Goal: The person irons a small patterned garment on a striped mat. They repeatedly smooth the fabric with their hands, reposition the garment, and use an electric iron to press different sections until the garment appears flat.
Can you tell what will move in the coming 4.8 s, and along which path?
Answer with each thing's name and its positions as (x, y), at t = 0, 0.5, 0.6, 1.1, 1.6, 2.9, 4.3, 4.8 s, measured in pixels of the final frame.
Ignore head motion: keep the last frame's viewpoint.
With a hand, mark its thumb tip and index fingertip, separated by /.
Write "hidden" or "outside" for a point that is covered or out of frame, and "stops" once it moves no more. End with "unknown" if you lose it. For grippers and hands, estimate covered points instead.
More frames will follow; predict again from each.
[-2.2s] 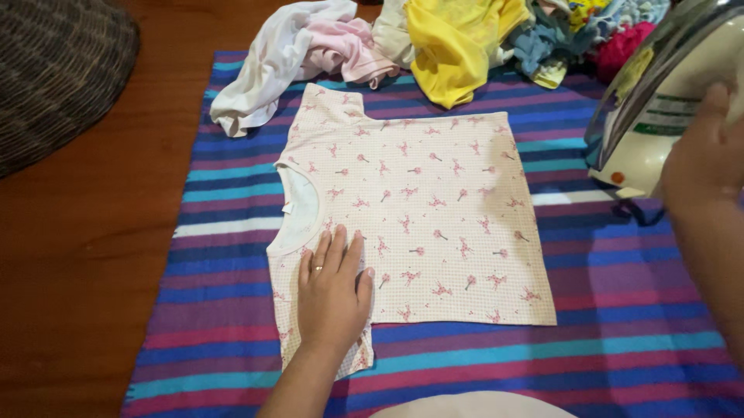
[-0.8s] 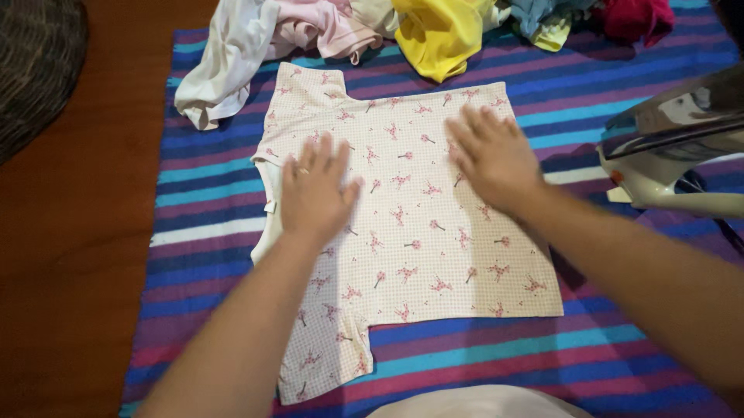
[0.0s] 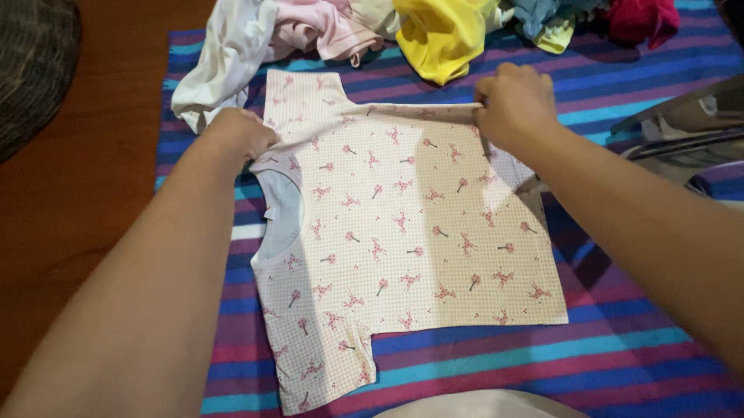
cream baby shirt with pink print: (401, 221) (377, 84) (390, 42) (398, 185) (409, 202) (402, 214) (405, 246) (405, 246)
left hand: (271, 139)/(267, 132) outside outside (267, 247)/(275, 236) (303, 273)/(306, 257) (298, 289)/(266, 281) (384, 254)/(377, 218) (308, 205)/(300, 189)
right hand: (477, 115)/(483, 103) (534, 5)/outside outside (547, 221)/(545, 207) (543, 253)/(532, 239) (541, 271)/(535, 261) (412, 273)/(404, 233) (498, 163)/(500, 147)

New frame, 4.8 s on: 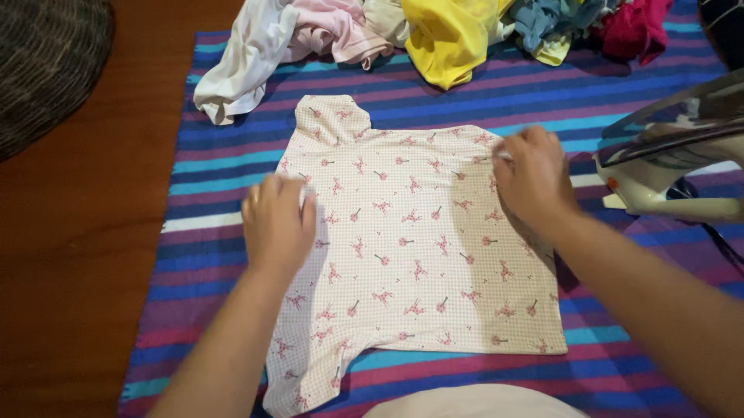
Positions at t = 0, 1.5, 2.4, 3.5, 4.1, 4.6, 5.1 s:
cream baby shirt with pink print: (407, 242) (413, 236) (406, 229) (413, 217) stops
left hand: (312, 199)/(304, 184) (318, 100)/(309, 106) (318, 63)/(327, 58) (306, 61)/(284, 40) (366, 177)/(348, 137) (351, 249)/(343, 212) (292, 298)/(274, 302)
right hand: (498, 164)/(500, 149) (517, 122)/(530, 120) (386, 99)/(383, 65) (370, 93)/(376, 54) (489, 137)/(504, 97) (499, 218)/(501, 179) (370, 352)/(344, 338)

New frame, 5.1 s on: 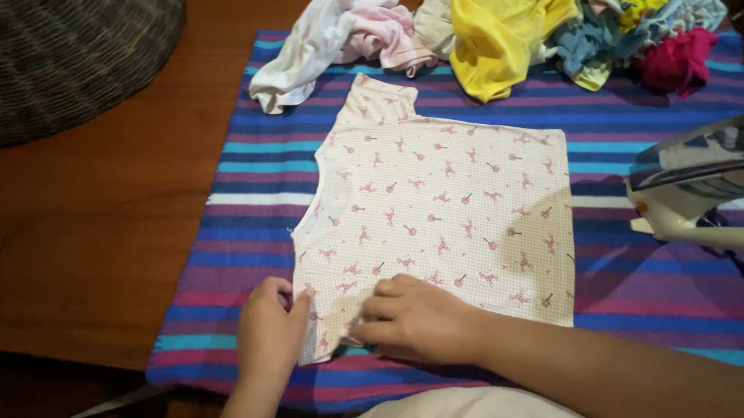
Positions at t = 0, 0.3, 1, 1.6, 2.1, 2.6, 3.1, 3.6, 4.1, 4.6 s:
cream baby shirt with pink print: (436, 221) (432, 215) (430, 217) (430, 217) (430, 217) (430, 217) (430, 217) (430, 217) (432, 213) (424, 204)
cream electric iron: (692, 186) (692, 186) (692, 186) (692, 186) (692, 186) (676, 136) (491, 193) (448, 135) (440, 119) (409, 100)
left hand: (308, 292)/(290, 294) (294, 288)/(286, 293) (325, 264)/(323, 236) (392, 273)/(387, 231) (396, 275)/(390, 232) (391, 272)/(387, 233) (369, 164)/(377, 141) (345, 77)/(329, 70) (355, 48)/(348, 49) (343, 91)/(330, 89)
right hand: (381, 354)/(357, 337) (366, 347)/(353, 339) (387, 272)/(367, 240) (522, 348)/(495, 306) (694, 241)/(737, 243) (671, 127)/(680, 123) (488, 181)/(505, 162) (438, 120)/(463, 93) (429, 98)/(416, 46) (386, 42)/(387, 11)

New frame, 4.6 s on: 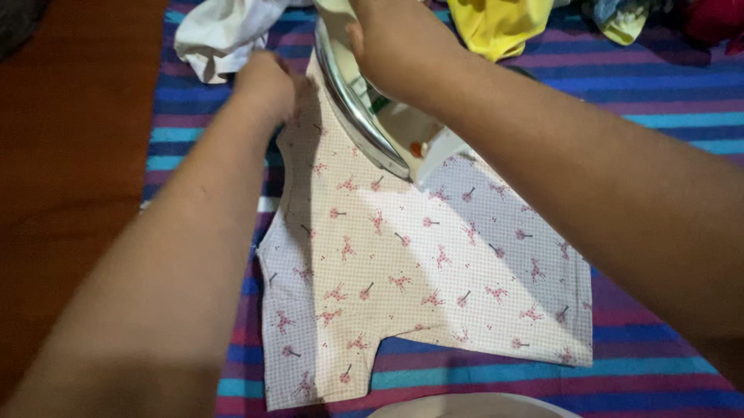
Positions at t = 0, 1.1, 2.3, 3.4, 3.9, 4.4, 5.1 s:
cream electric iron: (378, 99) (359, 135) (363, 155) (464, 170) (468, 280) (353, 269) (327, 338)
left hand: (304, 78)/(288, 76) (277, 119)/(267, 129) (276, 141)/(273, 132) (344, 252)/(331, 212) (289, 280)/(247, 255) (271, 300)/(256, 307) (221, 344)/(201, 331)
right hand: (346, 30)/outside (359, 95)/(335, 39) (361, 130)/(315, 81) (449, 141)/(430, 92) (459, 267)/(423, 212) (331, 257)/(295, 212) (331, 343)/(268, 320)

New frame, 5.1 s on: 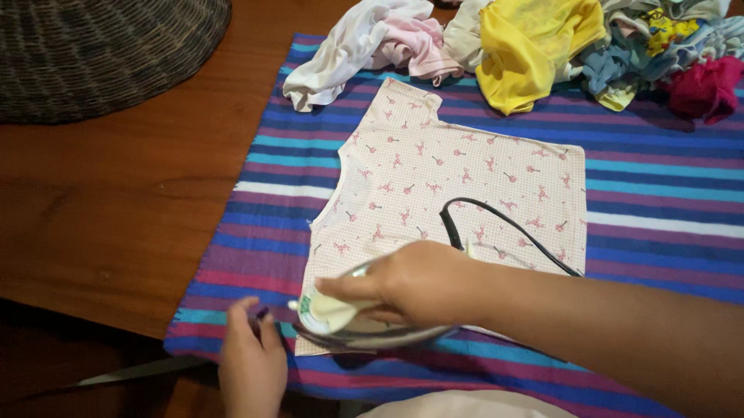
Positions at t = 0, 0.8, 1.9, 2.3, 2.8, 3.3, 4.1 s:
cream electric iron: (372, 308) (561, 297) (604, 206) (598, 247) (588, 180) (604, 310) (589, 162)
left hand: (269, 314)/(255, 300) (388, 256)/(379, 221) (365, 257)/(347, 221) (363, 257)/(345, 222) (363, 255)/(345, 222) (417, 252)/(413, 214) (442, 156)/(437, 120)
right hand: (371, 321)/(321, 287) (563, 278)/(573, 223) (614, 163)/(641, 122) (603, 202)/(639, 160) (590, 136)/(616, 91) (606, 268)/(637, 215) (595, 143)/(585, 99)

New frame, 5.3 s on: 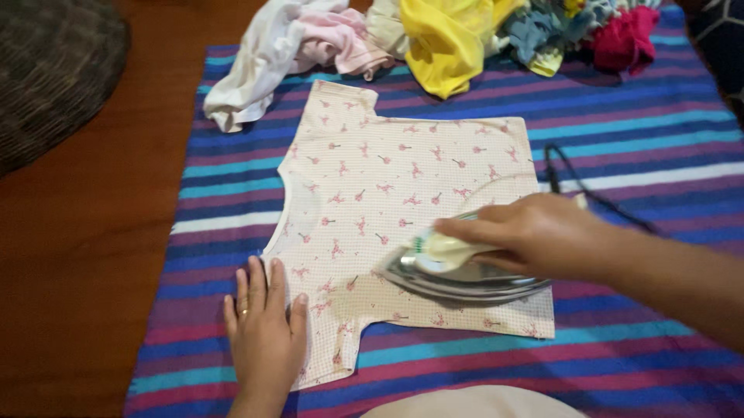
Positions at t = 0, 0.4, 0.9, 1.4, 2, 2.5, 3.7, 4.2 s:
cream electric iron: (465, 258) (350, 270) (382, 310) (551, 254) (522, 171) (513, 212) (514, 166) (407, 178)
left hand: (301, 298)/(275, 261) (262, 309)/(231, 282) (263, 263)/(239, 235) (339, 257)/(323, 224) (339, 260)/(323, 225) (340, 262)/(324, 227) (335, 267)/(318, 231) (307, 269)/(276, 236)
right hand: (482, 264)/(427, 226) (338, 273)/(302, 239) (380, 319)/(332, 285) (550, 213)/(568, 158) (521, 131)/(541, 83) (511, 170)/(531, 122) (497, 128)/(509, 75) (394, 167)/(363, 133)

